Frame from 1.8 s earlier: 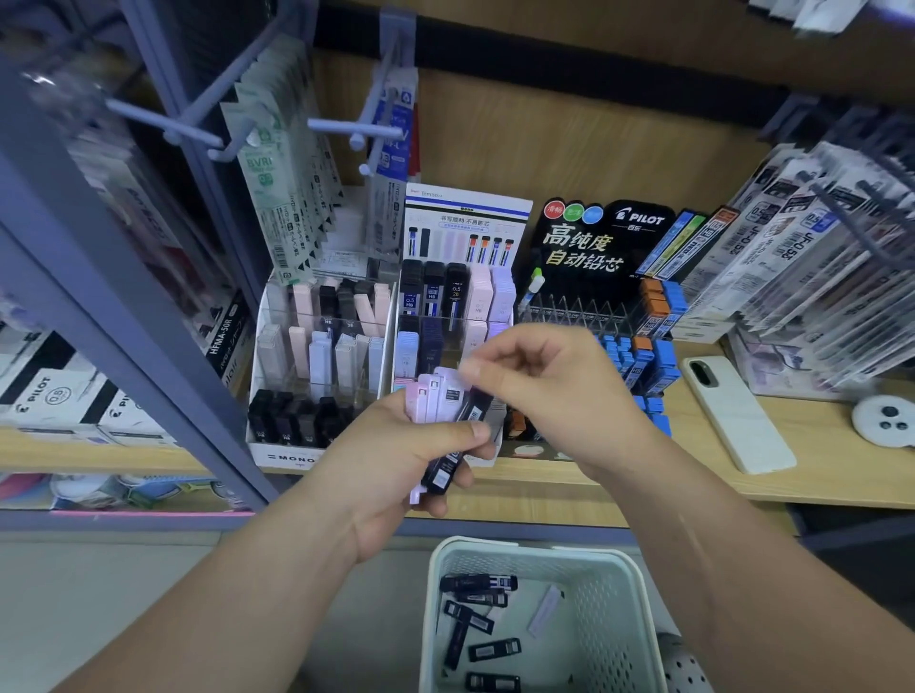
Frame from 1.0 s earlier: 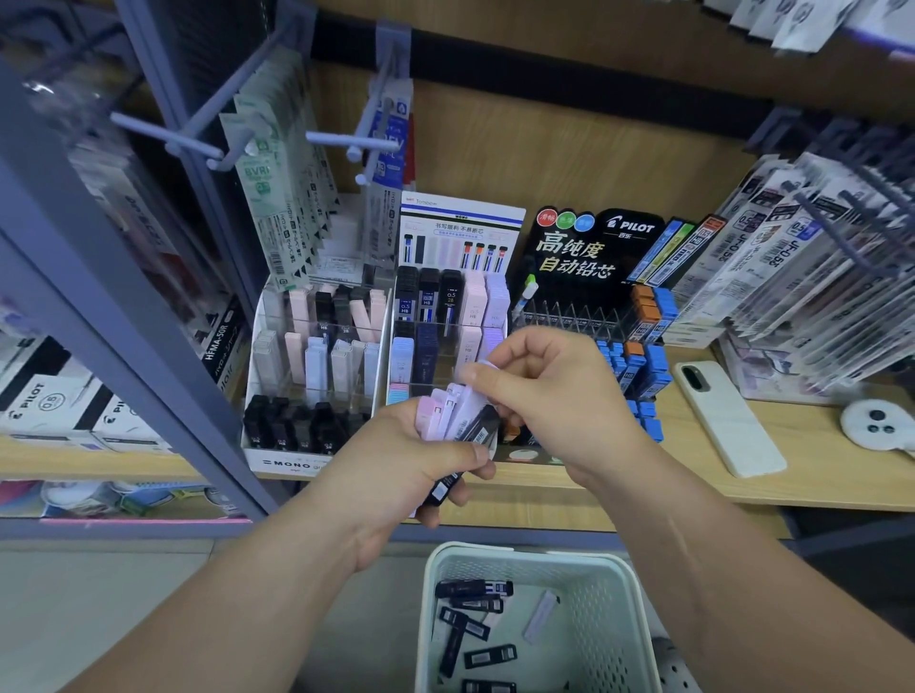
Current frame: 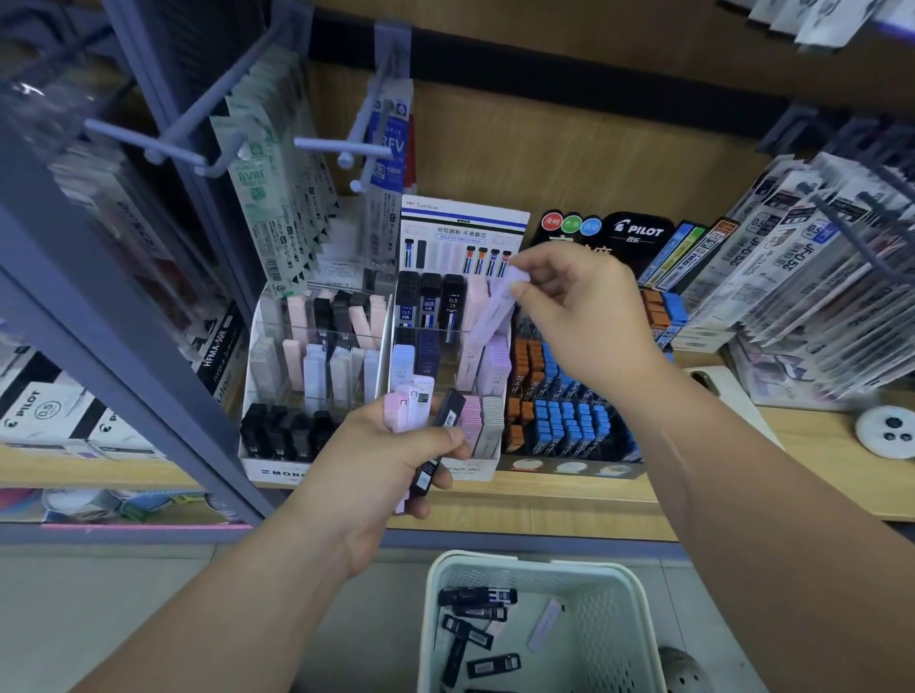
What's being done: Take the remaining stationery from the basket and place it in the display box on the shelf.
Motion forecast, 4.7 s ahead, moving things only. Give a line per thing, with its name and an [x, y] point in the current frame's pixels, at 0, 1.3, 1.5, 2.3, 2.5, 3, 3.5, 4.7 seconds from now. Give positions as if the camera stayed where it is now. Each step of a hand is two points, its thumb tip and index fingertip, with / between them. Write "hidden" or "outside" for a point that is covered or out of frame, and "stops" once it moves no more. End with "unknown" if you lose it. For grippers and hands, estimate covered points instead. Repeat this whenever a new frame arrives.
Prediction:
lilac pencil lead case: [496, 306] [455, 358] [455, 371] hidden hidden hidden hidden hidden
black striped pencil lead case: [436, 444] [386, 431] [380, 430] [374, 430] [382, 437] [423, 458] [442, 418] [438, 295]
lilac pencil lead case: [419, 406] [360, 400] [353, 398] [347, 400] [359, 403] [411, 415] [361, 393] [376, 405]
pink pencil lead case: [395, 413] [336, 407] [331, 405] [322, 406] [333, 408] [380, 423] [331, 406] [344, 398]
left hand: [460, 432]/[454, 420] [412, 412]/[409, 402] [406, 411]/[402, 400] [401, 410]/[397, 402] [412, 420]/[406, 406] [449, 444]/[454, 419] [416, 407]/[407, 391] [389, 400]/[406, 385]
right hand: [520, 282]/[513, 262] [468, 339]/[458, 324] [471, 345]/[463, 329] [472, 417]/[466, 422] [467, 403]/[462, 404] [439, 404]/[436, 412] [463, 444]/[464, 402] [443, 282]/[441, 265]

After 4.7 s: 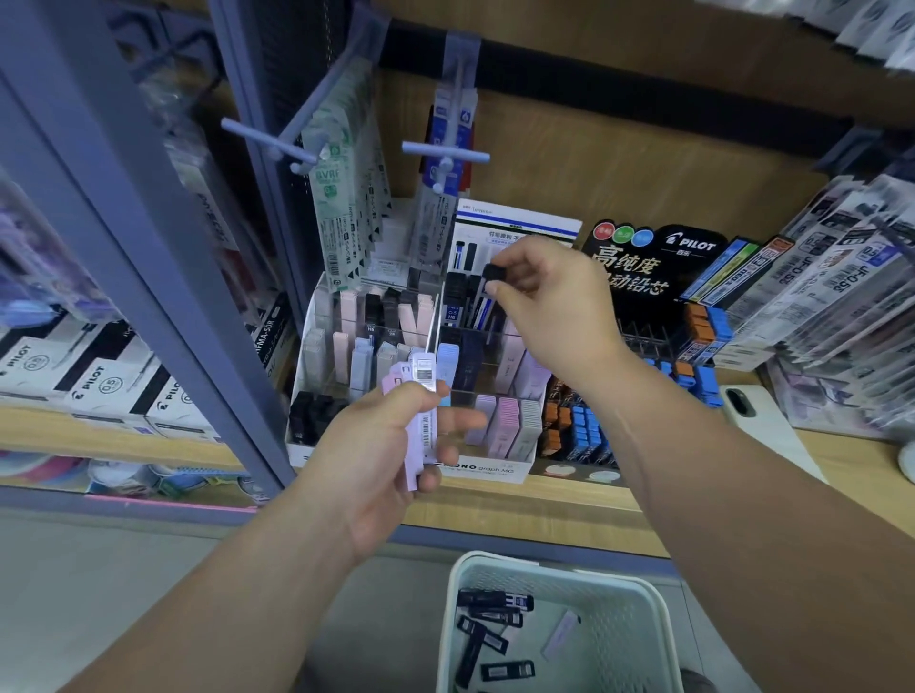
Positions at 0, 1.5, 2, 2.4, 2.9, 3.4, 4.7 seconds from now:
lilac pencil lead case: [425, 400] [429, 405] [429, 405] [432, 408] [452, 410] [496, 425] [485, 417]
lilac pencil lead case: [410, 429] [406, 430] [406, 430] [409, 433] [418, 434] [439, 442] [412, 451]
pink pencil lead case: [395, 391] [387, 394] [387, 394] [391, 397] [401, 408] [426, 427] [390, 466]
left hand: [439, 396]/[453, 383] [446, 399]/[450, 387] [447, 400]/[451, 388] [450, 403]/[454, 390] [470, 410]/[469, 407] [485, 424]/[493, 426] [420, 418]/[445, 440]
right hand: [491, 285]/[491, 268] [487, 292]/[487, 273] [485, 290]/[483, 275] [484, 310]/[484, 290] [478, 348]/[481, 366] [538, 399]/[530, 396] [495, 396]/[487, 384]

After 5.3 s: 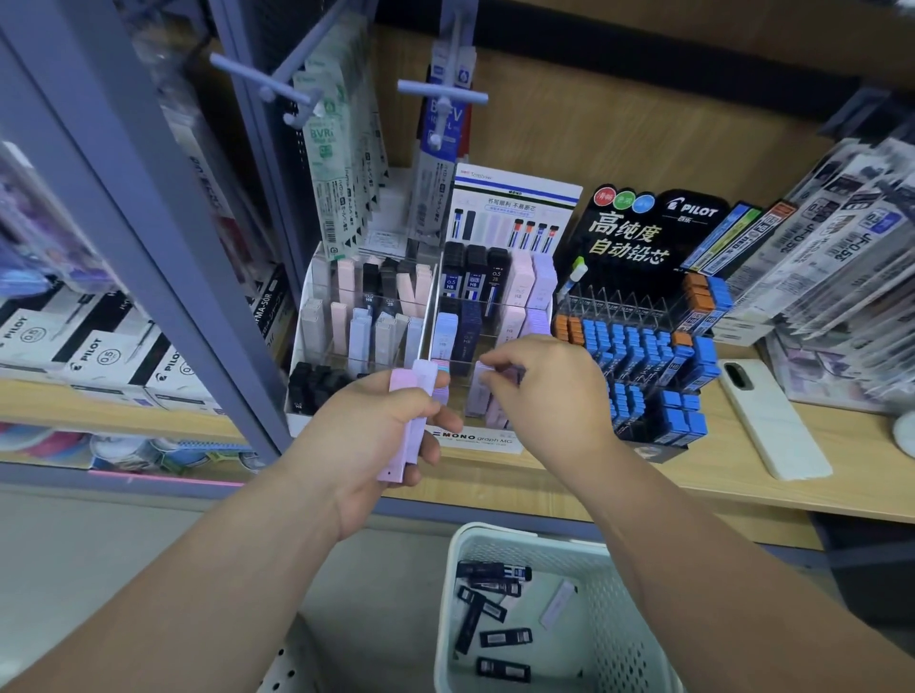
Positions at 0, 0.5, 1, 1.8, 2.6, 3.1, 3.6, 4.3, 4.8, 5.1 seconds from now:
lilac pencil lead case: [417, 410] [436, 416] [477, 429] [483, 391] stops
pink pencil lead case: [396, 426] [406, 430] [436, 441] [396, 430] [419, 421] [480, 412] [518, 395] [503, 397] stops
left hand: [437, 406]/[453, 380] [447, 410]/[456, 393] [488, 426]/[501, 404] [407, 390]/[434, 410] [423, 384]/[441, 385] [502, 377]/[517, 387] [450, 394]/[446, 364] [446, 389]/[445, 360] [465, 579]/[457, 530] [457, 605]/[442, 572]
right hand: [488, 371]/[479, 360] [489, 380]/[482, 375] [507, 408]/[503, 399] [491, 376]/[484, 363] [488, 382]/[486, 378] [505, 381]/[503, 369] [541, 376]/[535, 368] [510, 401]/[514, 392] [564, 598]/[562, 593] [538, 630]/[533, 596]

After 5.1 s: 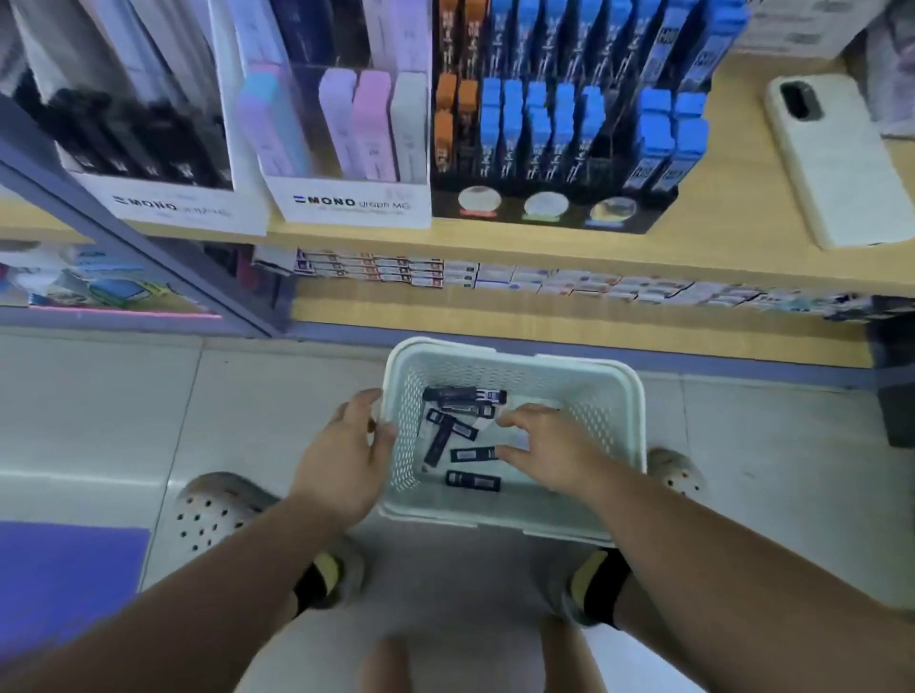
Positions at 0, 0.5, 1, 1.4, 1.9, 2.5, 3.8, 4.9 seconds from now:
bunch of dark pencil lead cases: [457, 421] [457, 421] [458, 440] [454, 445] [458, 450] [458, 457] [452, 461] [437, 457]
right hand: [495, 445]/[497, 416] [465, 439]/[455, 382] [484, 428]/[474, 416] [460, 441]/[473, 431] [475, 454]/[469, 415] [472, 472]/[479, 428] [474, 480]/[468, 461] [437, 482]/[448, 462]

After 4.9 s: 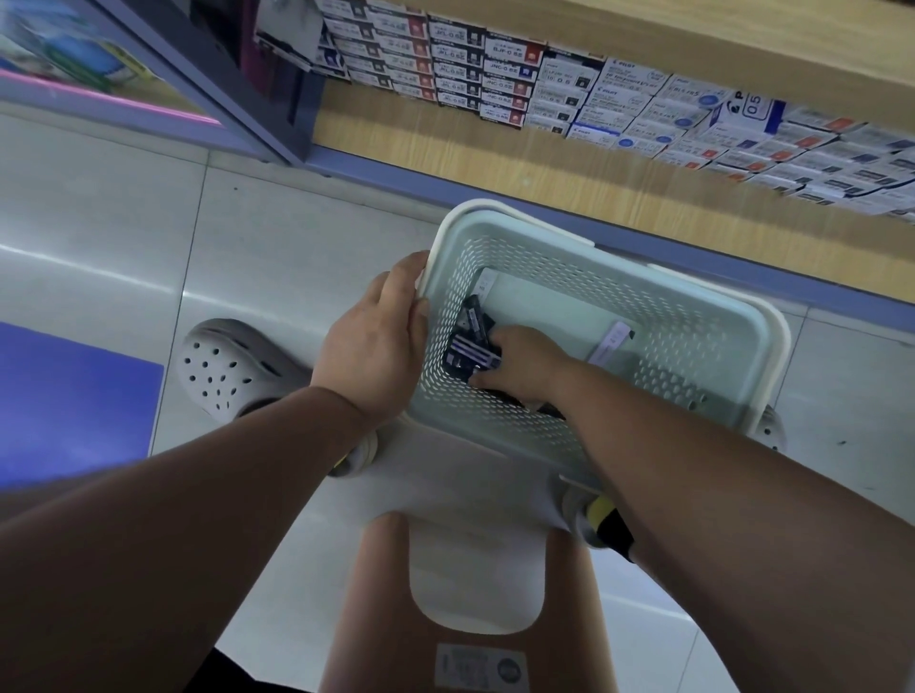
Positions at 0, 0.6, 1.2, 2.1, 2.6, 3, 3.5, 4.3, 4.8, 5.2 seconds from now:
pale green plastic basket: [593, 350] [592, 349] [594, 350] [579, 365] [579, 365] [579, 365] [579, 365] [579, 365] [577, 370] [580, 373]
bunch of dark pencil lead cases: [473, 353] [468, 353] [476, 367] [581, 290] [571, 315] [547, 317] [420, 273] [415, 300] [409, 297] [419, 283]
lilac pencil lead case: [609, 344] [609, 344] [609, 344] hidden hidden hidden [619, 333] [535, 393] [522, 405] [556, 280]
black striped pencil lead case: [539, 407] [539, 407] [539, 407] [539, 407] [539, 407] [539, 407] [539, 407] [534, 410] [534, 429] [547, 312]
left hand: [425, 301]/[426, 255] [423, 299]/[426, 253] [427, 302]/[429, 254] [563, 258]/[601, 281] [610, 281]/[656, 285] [587, 313]/[608, 313] [449, 273]/[469, 272] [438, 301]/[459, 300] [432, 297]/[451, 291] [445, 282]/[455, 279]
right hand: [468, 380]/[484, 360] [455, 380]/[460, 359] [476, 395]/[476, 380] [543, 304]/[535, 283] [607, 334]/[572, 251] [556, 337]/[547, 274] [601, 338]/[597, 357] [534, 401]/[545, 406] [515, 412]/[532, 409] [544, 300]/[536, 280]

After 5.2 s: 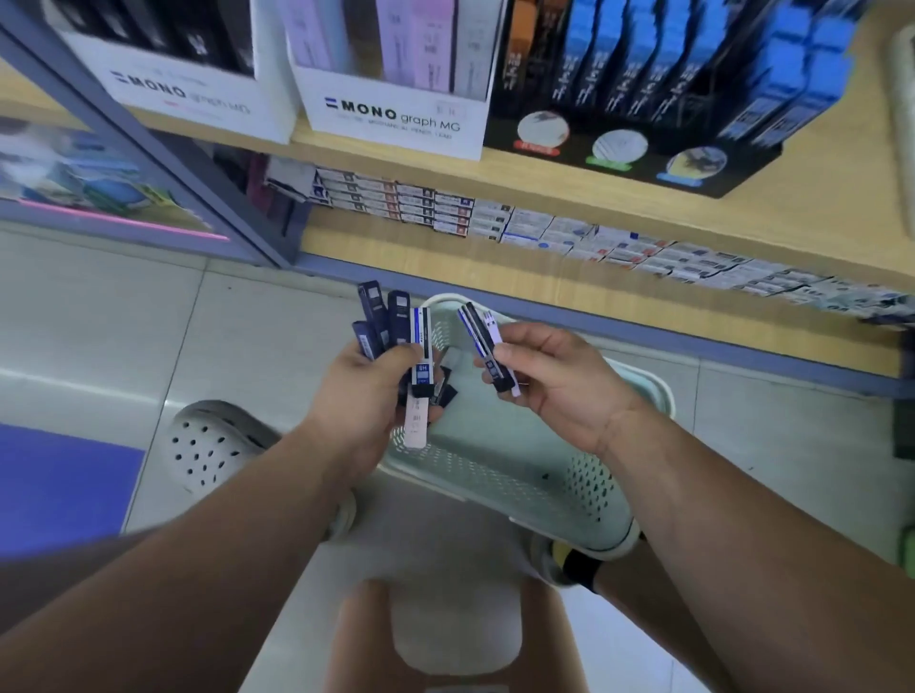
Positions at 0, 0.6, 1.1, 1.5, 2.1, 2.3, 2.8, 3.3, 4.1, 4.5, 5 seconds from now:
bunch of dark pencil lead cases: [397, 349] [424, 331] [385, 330] [338, 343] [347, 356] [348, 356] [350, 355] [350, 357] [373, 357] [423, 358] [469, 231]
lilac pencil lead case: [499, 343] [468, 316] [424, 338] [371, 360] [375, 379] [376, 378] [377, 380] [377, 381] [409, 381] [461, 375] [512, 275]
black striped pencil lead case: [486, 347] [453, 343] [406, 361] [351, 367] [356, 374] [357, 375] [359, 375] [358, 376] [384, 410] [435, 445] hidden
bunch of black, navy and white lead cases: [445, 389] [445, 389] [445, 389] [445, 389] [431, 393] [428, 394] [427, 395] [427, 395] [463, 396] [548, 448] [769, 330]
left hand: [417, 346]/[424, 345] [442, 316]/[464, 313] [421, 317]/[432, 328] [370, 335]/[373, 343] [377, 352]/[378, 362] [377, 352]/[380, 361] [380, 351]/[378, 353] [382, 352]/[377, 354] [420, 360]/[417, 362] [490, 356]/[520, 342] [715, 239]/[634, 216]
right hand: [490, 355]/[483, 341] [454, 337]/[463, 314] [454, 337]/[455, 320] [452, 387]/[459, 398] [435, 382]/[444, 390] [431, 388]/[445, 386] [430, 383]/[434, 384] [424, 384]/[427, 395] [461, 368]/[447, 370] [517, 385]/[494, 384] [639, 225]/[613, 236]

